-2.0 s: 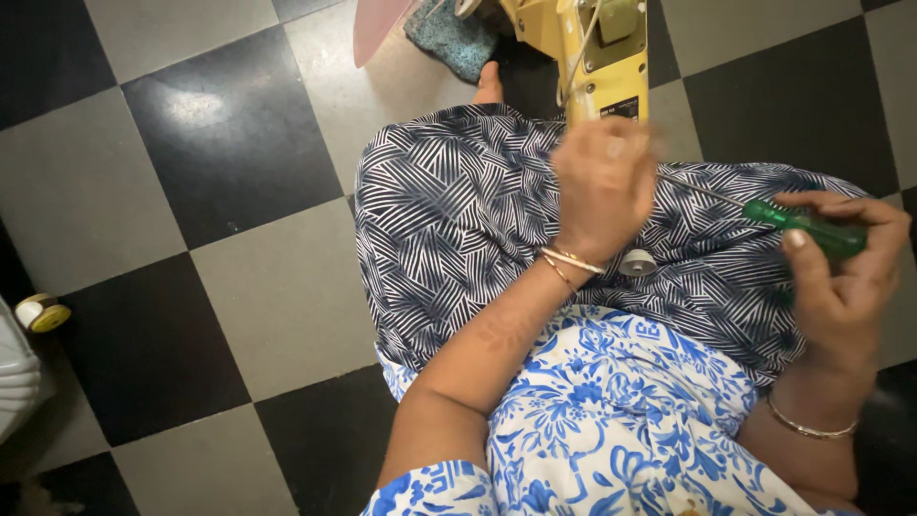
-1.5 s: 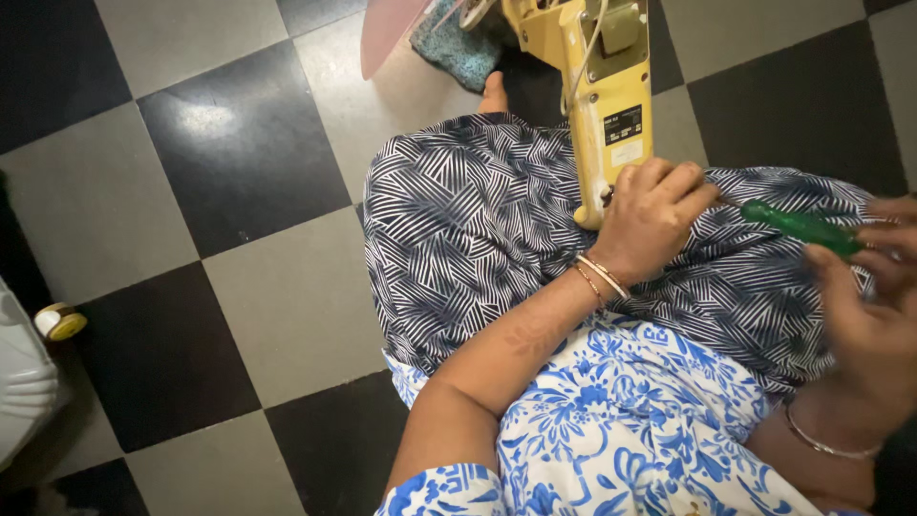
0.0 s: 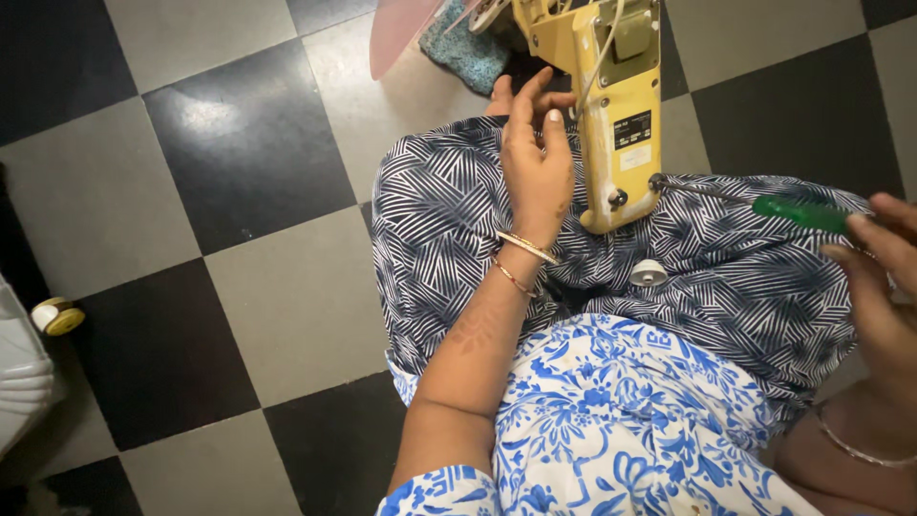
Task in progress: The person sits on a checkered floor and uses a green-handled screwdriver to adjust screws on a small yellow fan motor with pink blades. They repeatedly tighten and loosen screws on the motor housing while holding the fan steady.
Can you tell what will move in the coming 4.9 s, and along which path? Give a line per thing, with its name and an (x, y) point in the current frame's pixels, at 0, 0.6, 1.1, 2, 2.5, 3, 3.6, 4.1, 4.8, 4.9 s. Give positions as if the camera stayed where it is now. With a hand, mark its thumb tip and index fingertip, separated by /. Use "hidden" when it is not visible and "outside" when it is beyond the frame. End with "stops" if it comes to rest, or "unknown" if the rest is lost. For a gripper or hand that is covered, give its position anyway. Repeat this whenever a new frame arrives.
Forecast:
green-handled screwdriver: (768, 206) (762, 200) (761, 196) (764, 196) (769, 186) (767, 188) (760, 187) (756, 193) (765, 189) (765, 195)
left hand: (553, 116)/(547, 74) (561, 115)/(554, 76) (567, 117)/(558, 78) (573, 119)/(551, 83) (573, 122)/(541, 85) (579, 128)/(545, 94) (591, 138)/(545, 111) (604, 146)/(566, 119) (602, 143)/(555, 116) (607, 144)/(555, 119)
right hand: (846, 243)/(858, 234) (845, 237)/(854, 218) (840, 243)/(860, 224) (843, 215)/(858, 195) (843, 190)/(844, 169) (822, 207)/(849, 208) (822, 204)/(833, 193) (833, 214)/(822, 178) (802, 192)/(820, 181) (773, 215)/(790, 197)

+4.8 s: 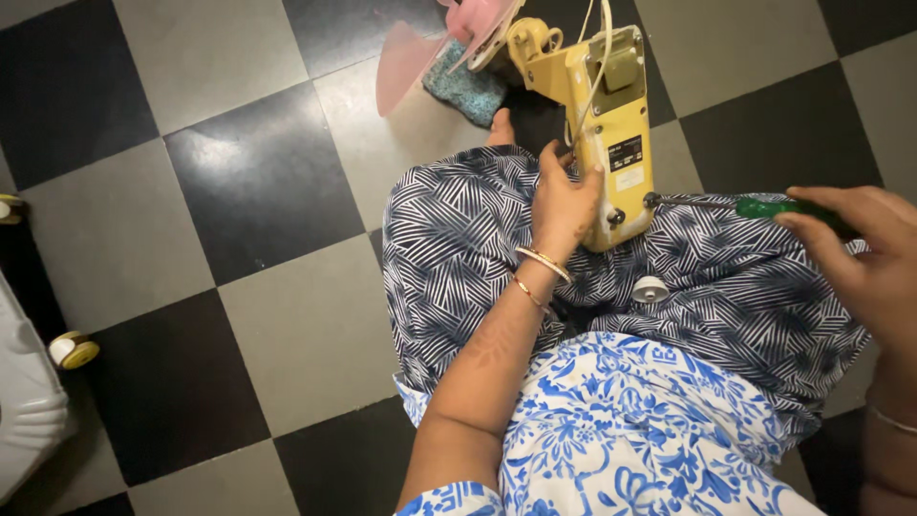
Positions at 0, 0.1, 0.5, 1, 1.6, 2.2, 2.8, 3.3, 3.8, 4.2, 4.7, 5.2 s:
green-handled screwdriver: (751, 208) (752, 213) (724, 225) (720, 223) (737, 217) (717, 269) (721, 271) (716, 272) (715, 268) (704, 260) (698, 236) (698, 240)
left hand: (597, 167)/(552, 143) (602, 168)/(551, 145) (622, 174)/(596, 169) (620, 175)/(593, 171) (624, 170)/(593, 169) (611, 162)/(595, 160) (581, 154)/(590, 161) (582, 152)/(593, 159) (588, 154)/(587, 160) (589, 156)/(587, 161) (602, 199)/(612, 175) (566, 191)/(576, 156)
right hand: (785, 210)/(801, 200) (760, 232)/(775, 215) (741, 249)/(745, 220) (754, 245)/(740, 226) (733, 234)/(764, 221) (719, 283)/(732, 264) (730, 283)/(741, 266) (723, 286)/(732, 270) (735, 273)/(742, 251) (724, 280)/(783, 261) (726, 246)/(732, 219) (728, 255)/(737, 227)

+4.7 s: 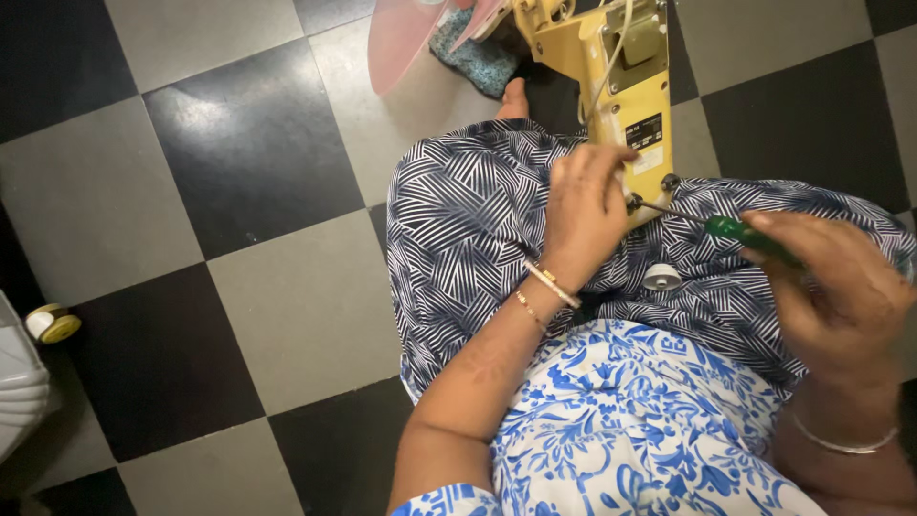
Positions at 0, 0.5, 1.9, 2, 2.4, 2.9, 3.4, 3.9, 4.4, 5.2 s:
green-handled screwdriver: (721, 226) (720, 230) (711, 240) (713, 236) (709, 230) (715, 233) (701, 237) (720, 229) (707, 242) (700, 232)
left hand: (616, 183)/(628, 158) (579, 174)/(591, 137) (658, 224)/(662, 208) (654, 221)/(664, 207) (657, 217)/(662, 186) (654, 216)/(665, 187) (653, 217)/(670, 175) (625, 223)/(658, 164) (591, 179)/(600, 172) (593, 174)/(603, 173)
right hand: (751, 238)/(760, 209) (752, 247)/(765, 218) (768, 288)/(754, 257) (787, 293)/(753, 266) (773, 281)/(764, 256) (751, 283)/(770, 265) (758, 295)/(762, 268) (757, 261)/(778, 240) (716, 251)/(738, 246) (735, 260)/(731, 239)

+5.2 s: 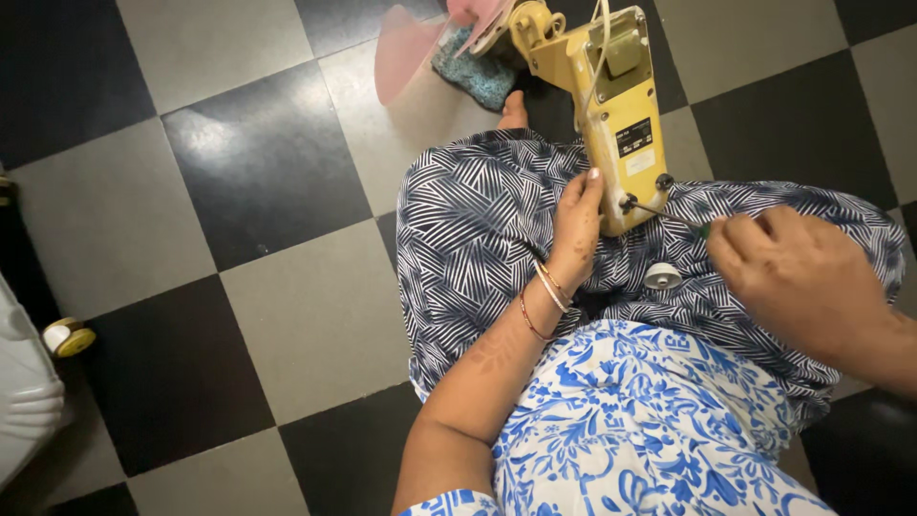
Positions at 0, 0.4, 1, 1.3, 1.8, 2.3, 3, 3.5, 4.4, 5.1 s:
green-handled screwdriver: (702, 229) (708, 229) (719, 218) (691, 233) (697, 230) (704, 229) (685, 221) (703, 235) (714, 154) (688, 143)
left hand: (594, 174)/(605, 173) (593, 172)/(607, 170) (592, 169)/(604, 167) (595, 169)/(611, 168) (612, 162)/(607, 166) (612, 159)/(600, 162) (616, 161)/(598, 165) (617, 162)/(604, 167) (607, 160)/(607, 162) (625, 162)/(613, 165)
right hand: (739, 257)/(733, 236) (720, 242)/(730, 213) (716, 239)/(741, 204) (731, 259)/(715, 226) (737, 246)/(729, 226) (703, 256)/(729, 245) (706, 241)/(724, 230) (694, 250)/(724, 249) (710, 165)/(726, 142) (733, 156)/(720, 121)

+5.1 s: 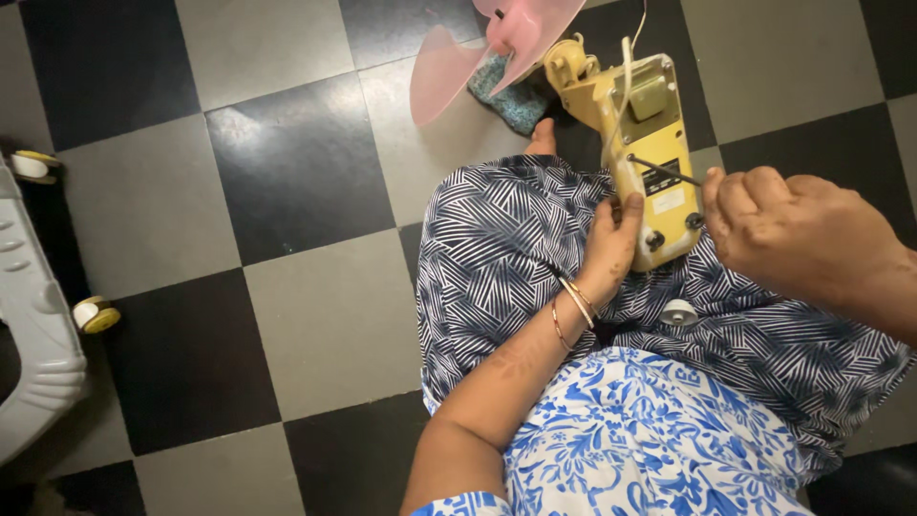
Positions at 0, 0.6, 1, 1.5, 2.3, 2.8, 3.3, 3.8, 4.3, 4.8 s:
green-handled screwdriver: (699, 183) (699, 177) (713, 151) (792, 170) (833, 132) (814, 173) (784, 188) (776, 178) (757, 164) (717, 174)
yellow fan with pink blades: (642, 133) (646, 126) (643, 126) (644, 133) (667, 144) (661, 144) (667, 136) (669, 134) (660, 132) (652, 138)
left hand: (637, 195)/(625, 197) (686, 192)/(628, 185) (685, 191)/(624, 189) (688, 194)/(610, 183) (604, 43)/(593, 23) (589, 88)/(584, 70) (599, 147)/(628, 69) (625, 117)/(629, 67) (629, 94)/(621, 63) (626, 103)/(621, 74)
right hand: (741, 200)/(730, 166) (738, 201)/(723, 161) (721, 163)/(755, 161) (795, 185)/(792, 163) (861, 149)/(864, 140) (837, 193)/(856, 175) (806, 201)/(820, 193) (794, 188)/(809, 180) (783, 151)/(788, 190) (729, 209)/(757, 189)

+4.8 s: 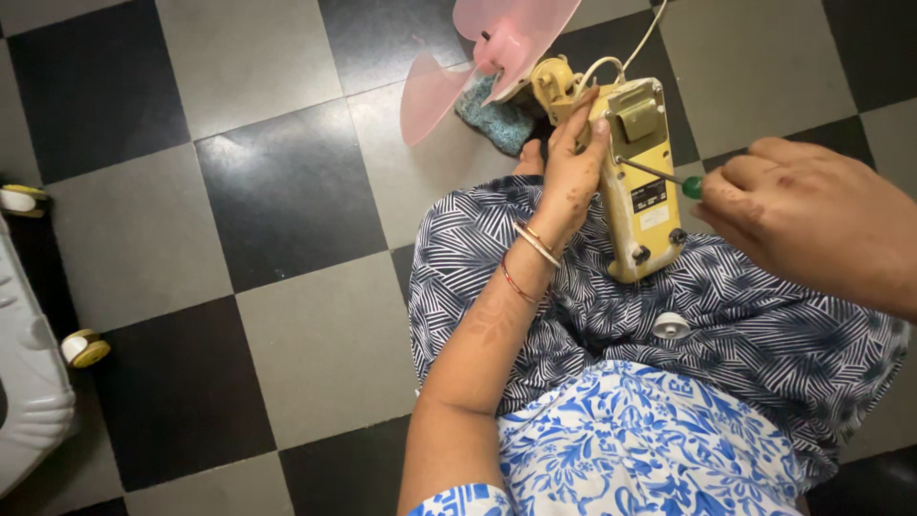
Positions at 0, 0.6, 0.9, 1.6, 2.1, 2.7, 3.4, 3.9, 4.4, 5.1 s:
green-handled screwdriver: (692, 186) (706, 169) (690, 179) (713, 168) (698, 169) (679, 184) (789, 149) (792, 154) (781, 144) (771, 146)
left hand: (607, 120)/(601, 92) (605, 122)/(599, 92) (607, 119)/(600, 90) (613, 122)/(602, 90) (613, 120)/(608, 91) (612, 126)/(603, 95) (616, 128)/(612, 99) (640, 132)/(612, 97) (632, 144)/(603, 102) (628, 144)/(598, 107)
right hand: (704, 219)/(729, 200) (722, 194)/(737, 170) (739, 200)/(700, 152) (727, 191)/(712, 166) (713, 174)/(723, 167) (703, 201)/(680, 190) (766, 181)/(767, 133) (784, 168)/(806, 142) (774, 158)/(787, 138) (764, 158)/(774, 135)

